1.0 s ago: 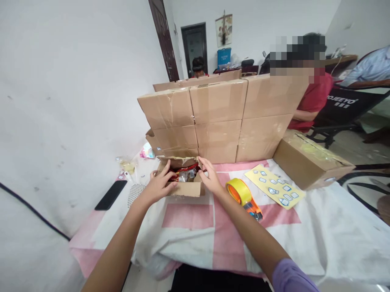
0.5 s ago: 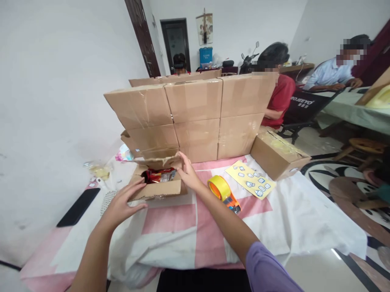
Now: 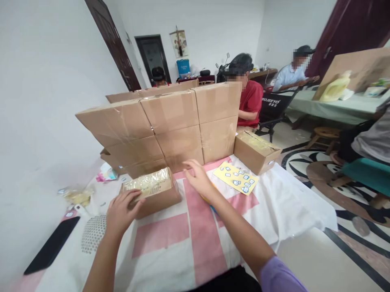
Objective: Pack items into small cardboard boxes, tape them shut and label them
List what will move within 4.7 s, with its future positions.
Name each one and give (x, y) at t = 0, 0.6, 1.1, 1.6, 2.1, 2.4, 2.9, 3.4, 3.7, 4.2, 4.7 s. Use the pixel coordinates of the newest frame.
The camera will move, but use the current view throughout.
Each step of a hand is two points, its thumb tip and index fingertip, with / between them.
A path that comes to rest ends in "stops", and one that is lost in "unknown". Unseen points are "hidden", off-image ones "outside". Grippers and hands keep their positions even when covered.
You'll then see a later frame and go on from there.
small cardboard box with taped flaps: (151, 193) (148, 197) (148, 197) (148, 197) (148, 197) (148, 197) (146, 196) (145, 192) (145, 195) (147, 194) (139, 200)
tape dispenser with yellow tape roll: (208, 199) (202, 204) (200, 213) (205, 207) (207, 196) (206, 200) stops
left hand: (142, 197)/(140, 194) (184, 218)/(184, 212) (205, 227)/(203, 233) (206, 243)/(198, 261) (146, 224)/(143, 215) (149, 220)/(135, 206) (143, 207)/(134, 196) (153, 203)/(155, 194) (153, 209)/(152, 199) (154, 206)/(153, 196) (139, 215)/(132, 213)
right hand: (185, 171)/(182, 163) (195, 201)/(198, 194) (204, 209)/(198, 212) (219, 190)/(212, 199) (206, 191)/(206, 190) (198, 199)/(205, 183) (152, 175)/(155, 176) (184, 170)/(184, 166) (249, 176)/(244, 174) (237, 172)/(234, 173) (171, 206)/(172, 207)

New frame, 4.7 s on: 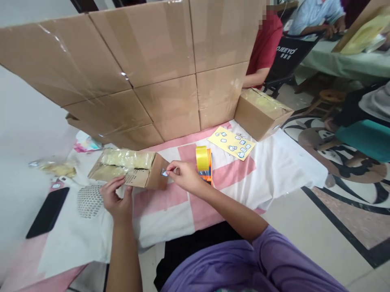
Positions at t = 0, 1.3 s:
small cardboard box with taped flaps: (129, 170) (121, 170)
small blue and white sticker label: (165, 173) (159, 168)
right hand: (167, 174)/(167, 175) (158, 171)/(156, 170)

